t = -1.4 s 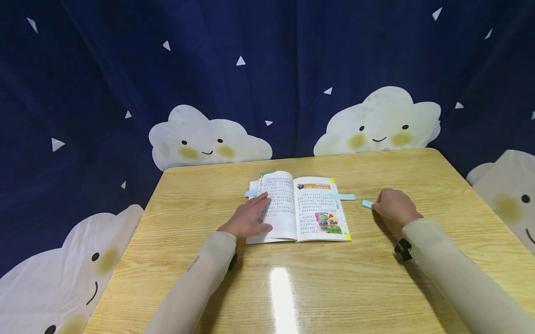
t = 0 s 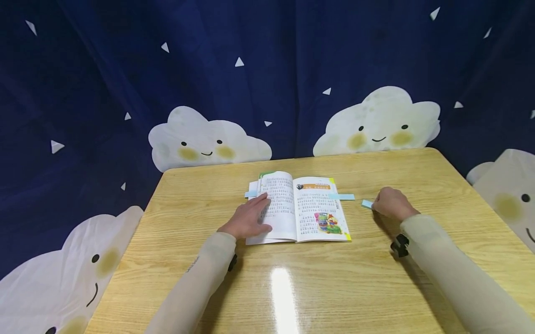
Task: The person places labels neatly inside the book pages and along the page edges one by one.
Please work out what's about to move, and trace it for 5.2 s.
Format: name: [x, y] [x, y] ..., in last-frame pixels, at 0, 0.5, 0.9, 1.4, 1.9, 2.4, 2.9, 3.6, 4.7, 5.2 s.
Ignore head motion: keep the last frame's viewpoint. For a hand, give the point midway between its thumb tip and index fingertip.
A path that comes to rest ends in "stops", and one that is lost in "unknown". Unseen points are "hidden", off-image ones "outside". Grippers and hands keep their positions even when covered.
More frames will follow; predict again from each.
light blue sticky label: [368, 204] [368, 204] [368, 204] [368, 203] [368, 204] [368, 204] [368, 204] [368, 204] [346, 203] [336, 207]
right hand: [379, 210] [380, 208] [381, 208] [380, 207] [382, 207] [383, 206] [382, 206] [381, 207] [351, 202] [343, 205]

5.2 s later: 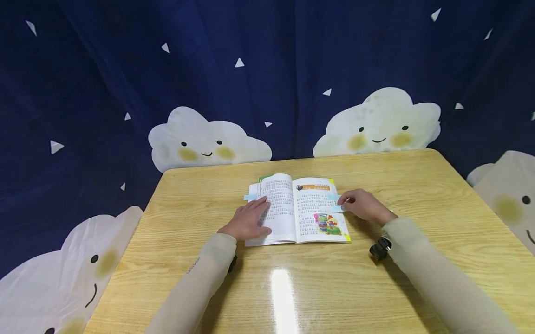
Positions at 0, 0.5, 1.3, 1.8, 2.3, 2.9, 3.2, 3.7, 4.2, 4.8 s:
right hand: [343, 206] [341, 208] [339, 209] [342, 211] [355, 201] [385, 201] [381, 204] stops

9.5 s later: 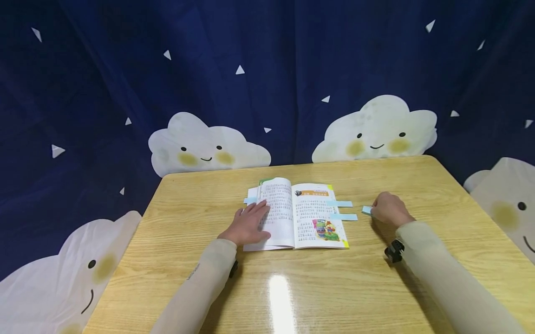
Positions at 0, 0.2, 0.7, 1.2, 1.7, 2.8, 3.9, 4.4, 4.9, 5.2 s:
light blue sticky label: [367, 210] [367, 210] [368, 209] [345, 218] [338, 234] [337, 234] [341, 233] [349, 232] stops
right hand: [379, 213] [379, 213] [374, 210] [352, 216] [343, 231] [347, 233] [342, 234] [338, 226] [329, 210] [328, 208]

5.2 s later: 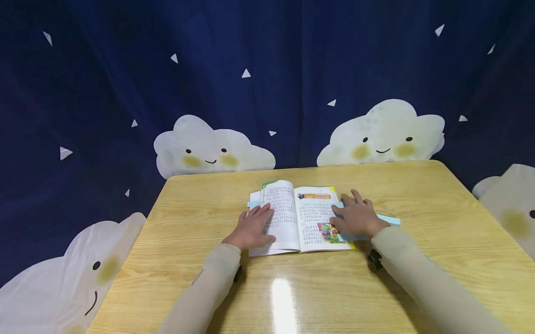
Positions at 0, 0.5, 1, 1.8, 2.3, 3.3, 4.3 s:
children's storybook: [298, 219] [298, 219] [298, 213] [295, 208] [294, 208] [300, 208] hidden
left hand: [277, 223] [276, 217] [253, 211] [259, 220] [272, 218] [299, 226] unknown
right hand: [333, 212] [303, 208] [287, 213] [287, 207] [284, 207] [320, 232] unknown

